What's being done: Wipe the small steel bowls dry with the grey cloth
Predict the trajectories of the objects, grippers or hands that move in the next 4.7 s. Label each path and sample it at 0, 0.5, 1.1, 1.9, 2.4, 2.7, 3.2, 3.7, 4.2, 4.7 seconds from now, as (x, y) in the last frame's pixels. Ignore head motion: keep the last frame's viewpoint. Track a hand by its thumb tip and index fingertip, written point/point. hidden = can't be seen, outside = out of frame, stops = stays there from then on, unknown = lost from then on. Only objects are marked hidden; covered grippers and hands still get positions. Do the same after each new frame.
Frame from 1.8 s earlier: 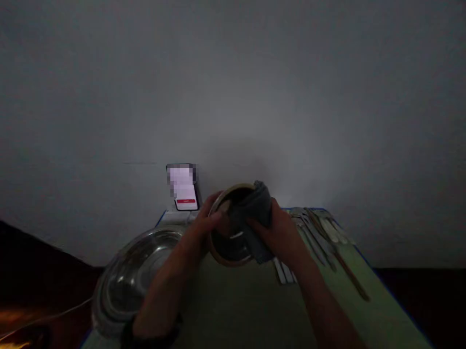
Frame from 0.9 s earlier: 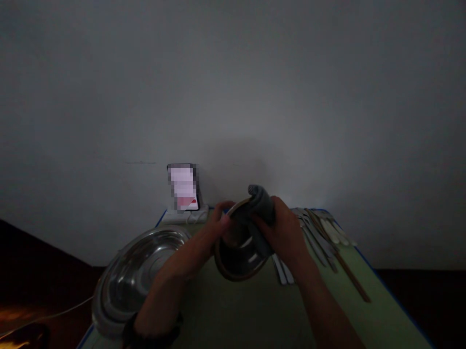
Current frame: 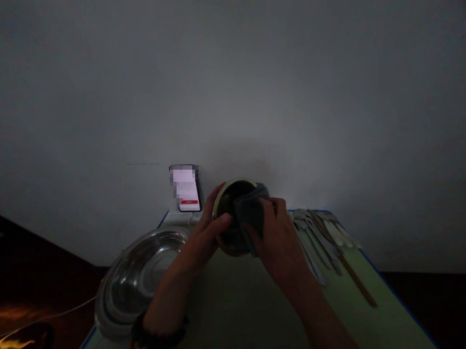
small steel bowl: (239, 218) (257, 226) (255, 222) (229, 209) (257, 218) (234, 210) (246, 220) (237, 215) (233, 214) (240, 217)
grey cloth: (250, 211) (264, 214) (241, 251) (218, 226) (249, 218) (224, 229) (251, 208) (229, 224) (241, 227) (310, 187)
left hand: (229, 214)/(225, 187) (254, 218)/(252, 198) (230, 202)/(246, 197) (203, 196)/(215, 186) (234, 212)/(240, 197) (206, 205)/(215, 193) (219, 206)/(231, 196) (203, 201)/(222, 204) (203, 197)/(227, 198) (218, 198)/(236, 199)
right hand: (251, 219)/(255, 199) (263, 221)/(253, 216) (230, 233)/(228, 227) (213, 253)/(198, 230) (240, 231)/(230, 206) (219, 252)/(203, 225) (239, 232)/(239, 206) (221, 263)/(206, 242) (237, 257)/(227, 245) (312, 192)/(290, 192)

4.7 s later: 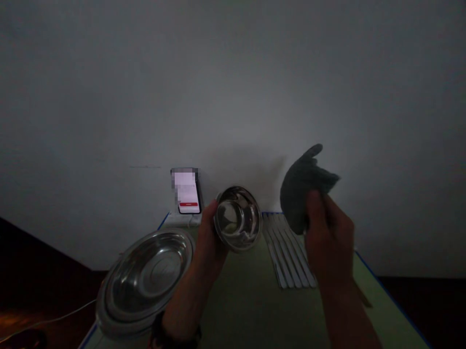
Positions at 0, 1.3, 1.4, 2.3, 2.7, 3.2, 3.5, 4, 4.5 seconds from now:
small steel bowl: (238, 218) (243, 224) (246, 226) (257, 226) (251, 231) (248, 226) (254, 228) (238, 219) (248, 225)
grey cloth: (303, 189) (237, 226) (244, 230) (254, 257) (259, 251) (254, 252) (256, 256) (248, 231) (251, 213)
left hand: (218, 200)/(234, 201) (220, 200)/(238, 205) (226, 202)/(246, 203) (238, 206)/(253, 201) (235, 204)/(255, 206) (241, 221)/(250, 219) (248, 218)/(255, 208) (224, 201)/(238, 200) (225, 202)/(239, 199)
right hand: (304, 194)/(285, 194) (247, 229)/(241, 218) (253, 224)/(251, 205) (246, 228)/(239, 224) (258, 220)/(255, 216) (256, 219)/(250, 215) (251, 220)/(248, 210) (261, 251)/(242, 244) (266, 207)/(245, 203)

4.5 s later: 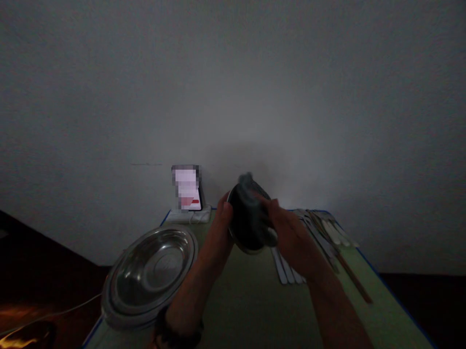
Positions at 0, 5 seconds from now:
small steel bowl: (249, 221) (231, 236)
left hand: (226, 199)/(239, 196) (205, 206)/(224, 194)
right hand: (267, 203)/(246, 199) (250, 206)/(255, 206)

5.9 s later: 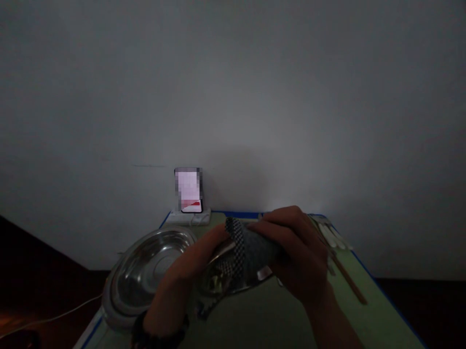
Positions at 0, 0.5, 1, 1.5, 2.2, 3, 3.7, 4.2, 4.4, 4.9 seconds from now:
small steel bowl: (237, 268) (220, 232) (254, 237) (240, 212) (241, 212) (232, 202) (245, 256) (232, 199) (242, 194) (243, 232)
grey cloth: (246, 252) (247, 214) (265, 206) (258, 207) (256, 209) (250, 209) (244, 210) (249, 203) (259, 201) (265, 209)
right hand: (261, 236)/(253, 231) (254, 206)/(256, 205) (271, 206)/(276, 199) (263, 202)/(264, 197) (259, 207)/(262, 201) (254, 208)/(257, 200) (254, 218)/(243, 201) (256, 205)/(253, 200) (262, 203)/(259, 197) (261, 217)/(261, 205)

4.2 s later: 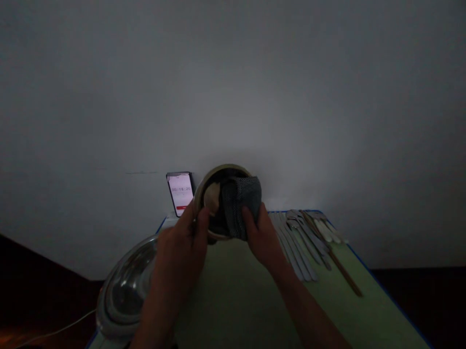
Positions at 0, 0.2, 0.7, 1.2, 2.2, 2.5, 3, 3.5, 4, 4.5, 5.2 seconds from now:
small steel bowl: (223, 202) (233, 196) (235, 234) (249, 200) (242, 212) (239, 217) (225, 230) (229, 234) (237, 249) (241, 269) (239, 247)
grey cloth: (241, 204) (250, 201) (256, 210) (262, 208) (258, 210) (258, 216) (250, 231) (264, 233) (259, 248) (263, 256) (262, 237)
left hand: (212, 211)/(211, 207) (222, 213)/(214, 201) (214, 241)/(220, 215) (237, 221)/(225, 202) (235, 226)/(222, 191) (246, 248)/(240, 240) (212, 217)/(208, 222) (200, 210)/(209, 215) (230, 228)/(221, 247) (243, 235)/(236, 255) (229, 223)/(230, 240)
right hand: (247, 205)/(245, 201) (253, 204)/(251, 198) (252, 217)/(251, 205) (254, 202)/(252, 196) (255, 203)/(255, 195) (254, 207)/(256, 198) (252, 232)/(245, 221) (264, 226)/(249, 228) (249, 231)/(241, 240) (245, 238)/(241, 248) (254, 224)/(245, 229)

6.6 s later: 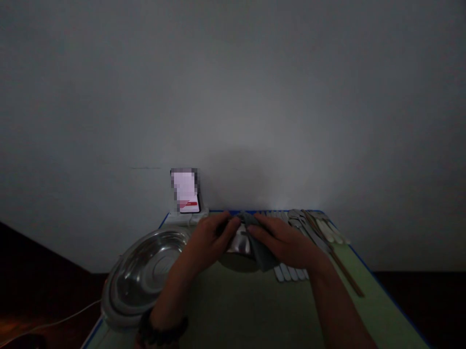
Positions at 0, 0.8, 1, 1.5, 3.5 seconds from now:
small steel bowl: (242, 244) (223, 221) (217, 215) (221, 216) (245, 239)
grey cloth: (261, 242) (221, 229) (225, 238) (229, 229) (244, 229)
right hand: (247, 228)/(247, 237) (209, 254)/(202, 231) (222, 242)/(212, 236) (217, 257)/(206, 243) (242, 219)/(240, 202)

